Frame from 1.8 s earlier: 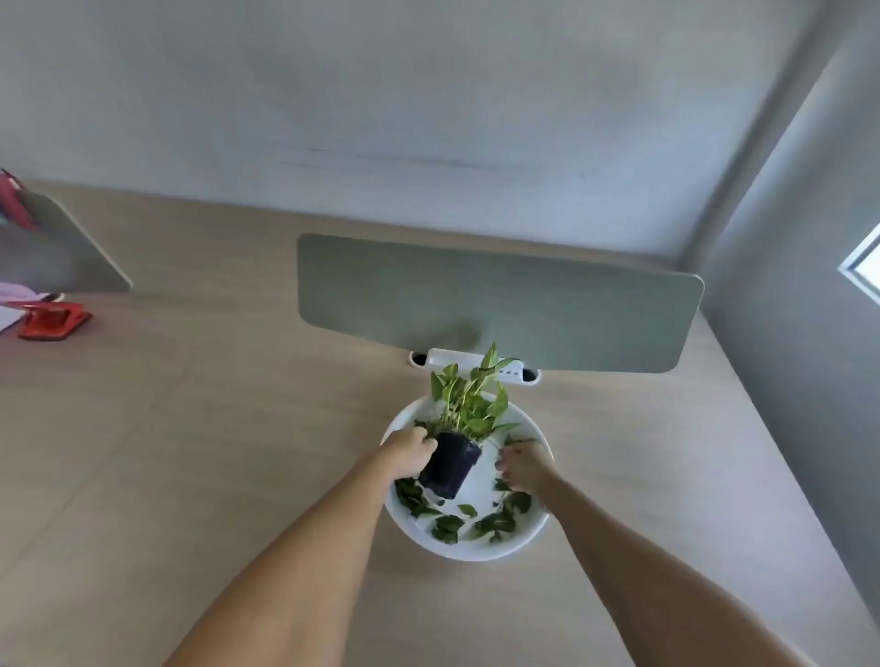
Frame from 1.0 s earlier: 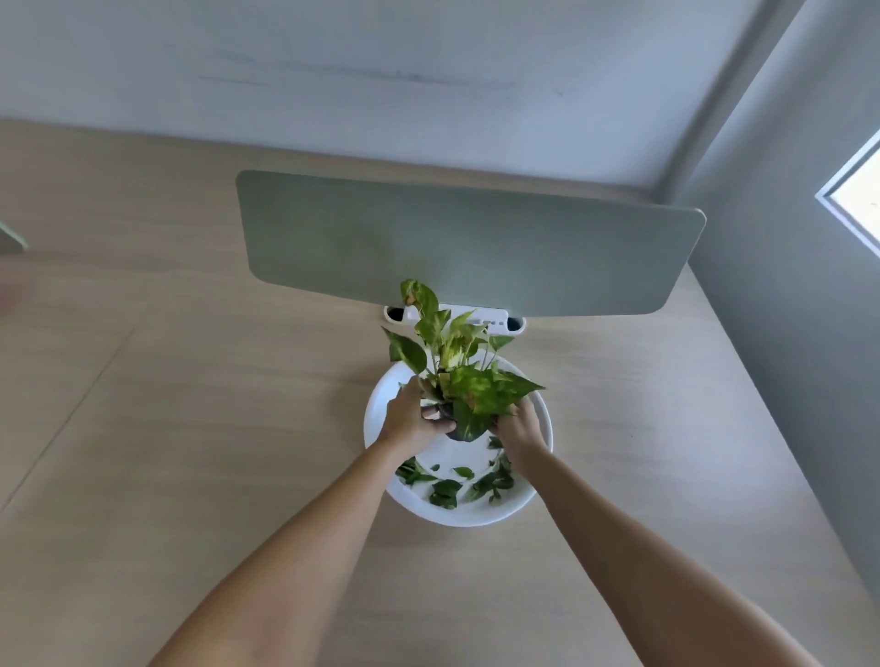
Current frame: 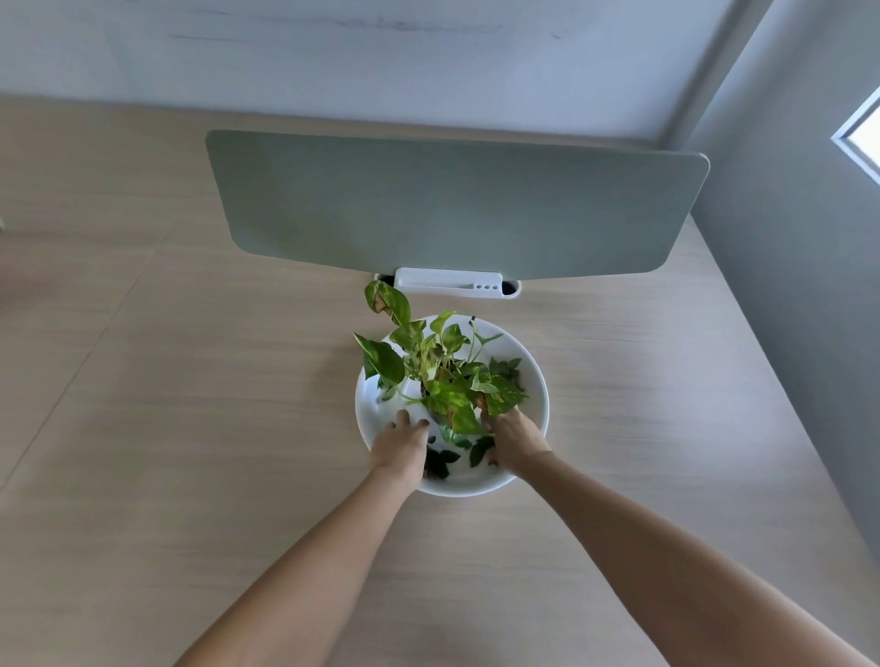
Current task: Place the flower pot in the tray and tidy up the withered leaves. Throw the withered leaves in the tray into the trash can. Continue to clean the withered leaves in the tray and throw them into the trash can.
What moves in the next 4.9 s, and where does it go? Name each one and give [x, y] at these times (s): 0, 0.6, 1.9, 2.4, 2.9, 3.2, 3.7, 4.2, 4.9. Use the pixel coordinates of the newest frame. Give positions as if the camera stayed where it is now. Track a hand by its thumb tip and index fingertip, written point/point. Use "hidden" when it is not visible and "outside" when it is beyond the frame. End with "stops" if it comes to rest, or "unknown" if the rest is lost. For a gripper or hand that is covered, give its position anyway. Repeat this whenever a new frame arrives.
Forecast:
bunch of withered leaves: [454, 458] [473, 447] outside outside stops
bunch of withered leaves: [505, 374] [505, 374] [505, 374] [505, 374] [505, 374] [505, 374] [505, 374] [496, 391] [464, 463]
left hand: [412, 459]/[421, 433] [442, 452]/[436, 441] outside outside [636, 571]/[621, 575] [405, 475]/[401, 477] [394, 395]/[390, 406] [393, 402]/[394, 395] [428, 454]/[436, 451]
right hand: [496, 440]/[487, 426] [503, 432]/[513, 429] outside outside [745, 512]/[746, 515] [548, 431]/[546, 436] [535, 399]/[518, 389] [490, 407]/[490, 379] [489, 454]/[476, 447]

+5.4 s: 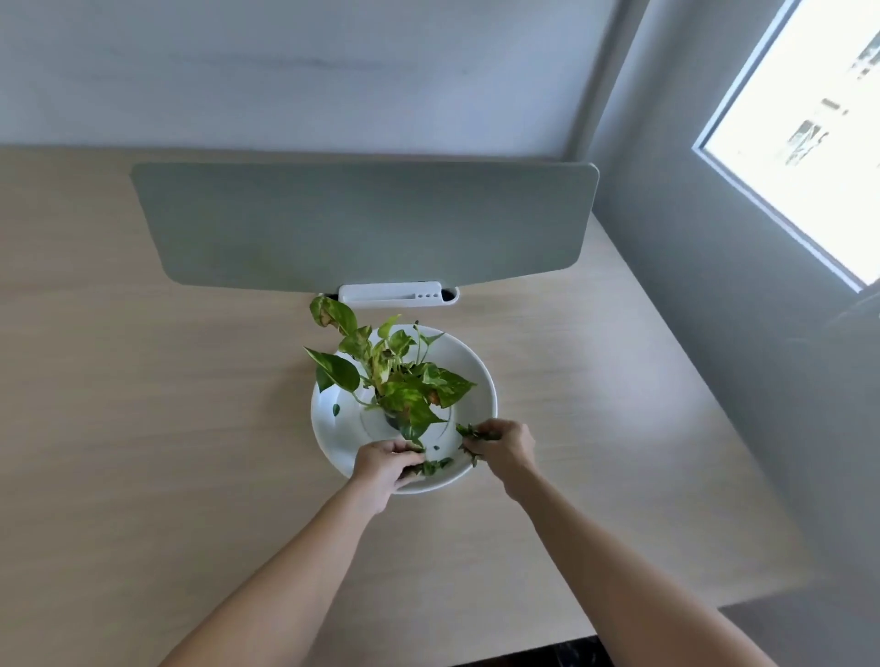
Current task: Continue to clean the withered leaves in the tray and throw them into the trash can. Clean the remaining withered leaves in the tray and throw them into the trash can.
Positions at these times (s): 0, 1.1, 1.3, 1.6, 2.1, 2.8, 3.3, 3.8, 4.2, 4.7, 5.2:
bunch of withered leaves: [451, 452] outside outside outside hidden hidden hidden hidden hidden hidden hidden
left hand: [425, 462]/[420, 452] outside outside outside [746, 636]/[754, 636] [343, 449]/[344, 456] unknown
right hand: [464, 446]/[468, 437] outside outside outside [814, 602]/[806, 595] [480, 423]/[469, 418] unknown

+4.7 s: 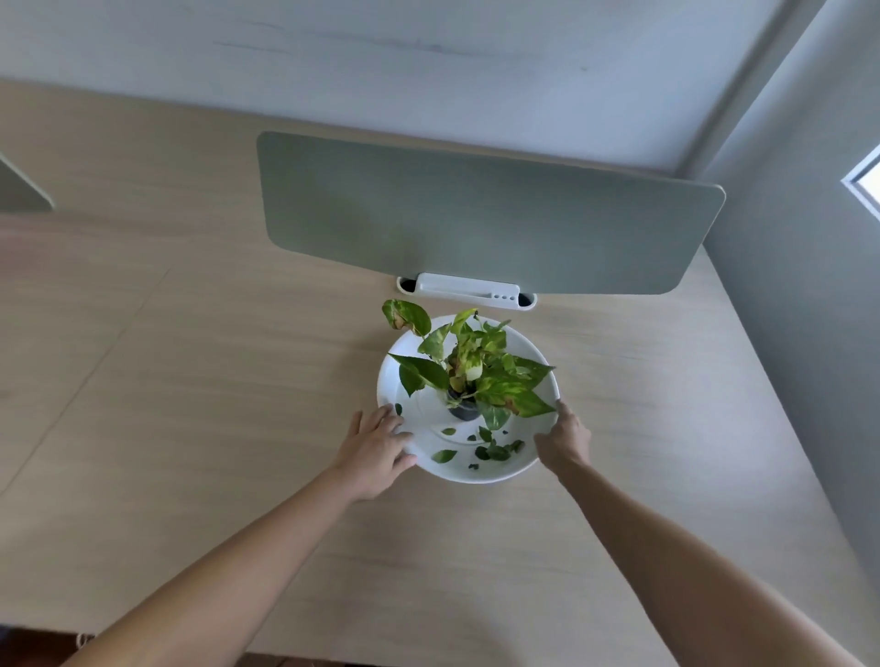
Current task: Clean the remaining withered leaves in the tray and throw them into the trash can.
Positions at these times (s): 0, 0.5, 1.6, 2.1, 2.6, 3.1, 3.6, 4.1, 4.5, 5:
small clump of leaf scraps: [488, 451] [488, 451] [481, 468] [461, 467] [454, 456] [462, 465] [431, 451] [444, 465] [430, 464] [419, 448]
small clump of leaf scraps: [514, 446] [514, 446] [514, 446] [513, 446] [511, 446] [526, 453] [544, 464] [522, 467] [538, 457] [527, 465]
left hand: [414, 453]/[410, 436] [428, 446]/[423, 433] [458, 459]/[469, 463] [462, 464]/[430, 421] [437, 437]/[437, 454] [462, 463]/[455, 451] [421, 439]/[421, 441] [452, 465]/[440, 439] [421, 451]/[431, 453] [440, 451]/[438, 454]
right hand: [547, 438]/[552, 405] [545, 420]/[542, 399] [526, 442]/[514, 420] [480, 459]/[487, 446] [467, 471]/[486, 448] [511, 457]/[497, 460] [511, 450]/[496, 459] [490, 473]/[492, 448] [507, 457]/[496, 443] [497, 464]/[488, 470]

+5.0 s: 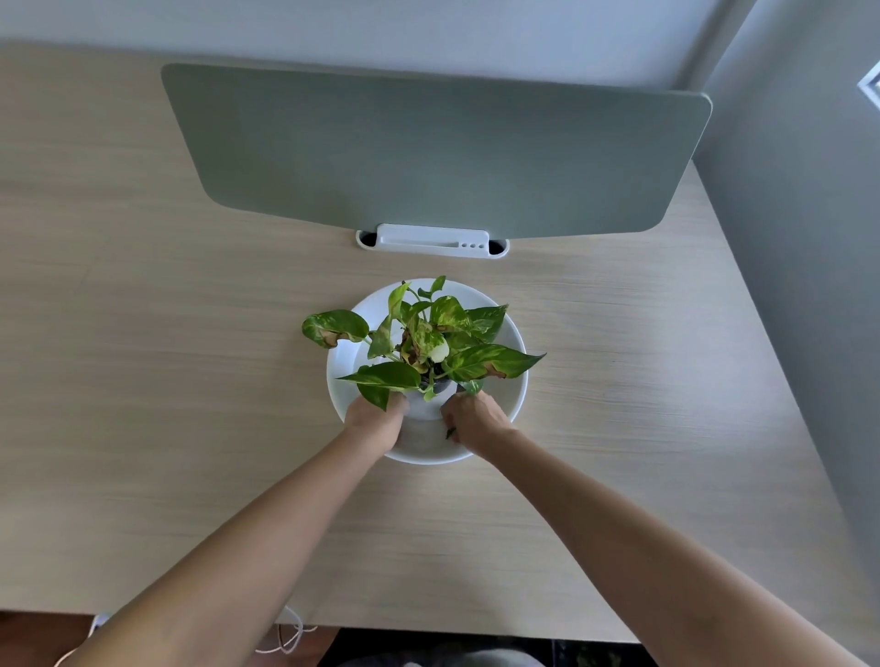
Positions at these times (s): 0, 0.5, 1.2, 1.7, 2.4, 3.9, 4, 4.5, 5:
small clump of leaf scraps: [376, 412] [363, 397] [488, 537] outside hidden hidden hidden hidden hidden
small clump of leaf scraps: [451, 432] [481, 401] [629, 523] outside hidden hidden hidden hidden hidden
small dark green leaf: hidden [383, 432] [383, 432] hidden hidden hidden hidden [389, 423] [460, 464]
tiny leaf sprig: [449, 426] [449, 426] [449, 426] [449, 426] [449, 426] [451, 429] [451, 429] [461, 399] [570, 449]
left hand: [398, 414]/[394, 417] [376, 415]/[366, 414] [505, 539]/[507, 531] outside outside [399, 395]/[377, 375] [376, 356]/[379, 365] [384, 413]/[375, 411] [479, 464]/[469, 471]
right hand: [461, 424]/[452, 430] [485, 408]/[483, 406] [627, 534]/[640, 535] outside outside [460, 436]/[452, 430] [460, 434]/[451, 429] [453, 416]/[455, 420] [569, 452]/[563, 454]

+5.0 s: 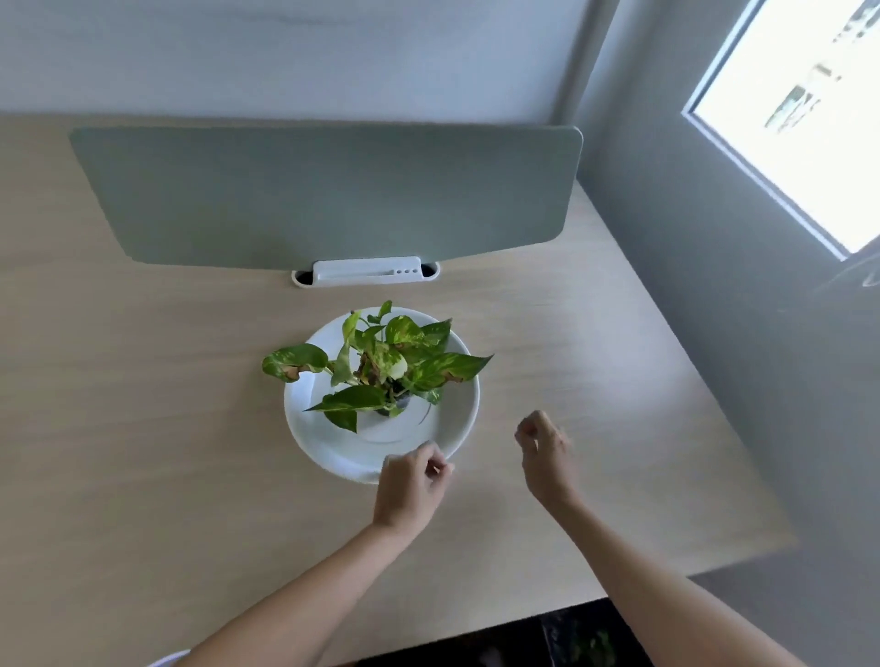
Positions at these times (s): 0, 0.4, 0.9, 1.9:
small dark green leaf: [435, 469] [662, 584] outside hidden
tiny leaf sprig: [528, 436] [725, 593] outside hidden
left hand: [452, 466]/[444, 475] [678, 594]/[667, 583] outside [544, 522]/[549, 541]
right hand: [528, 438]/[523, 441] [726, 593]/[727, 600] outside [652, 501]/[647, 505]

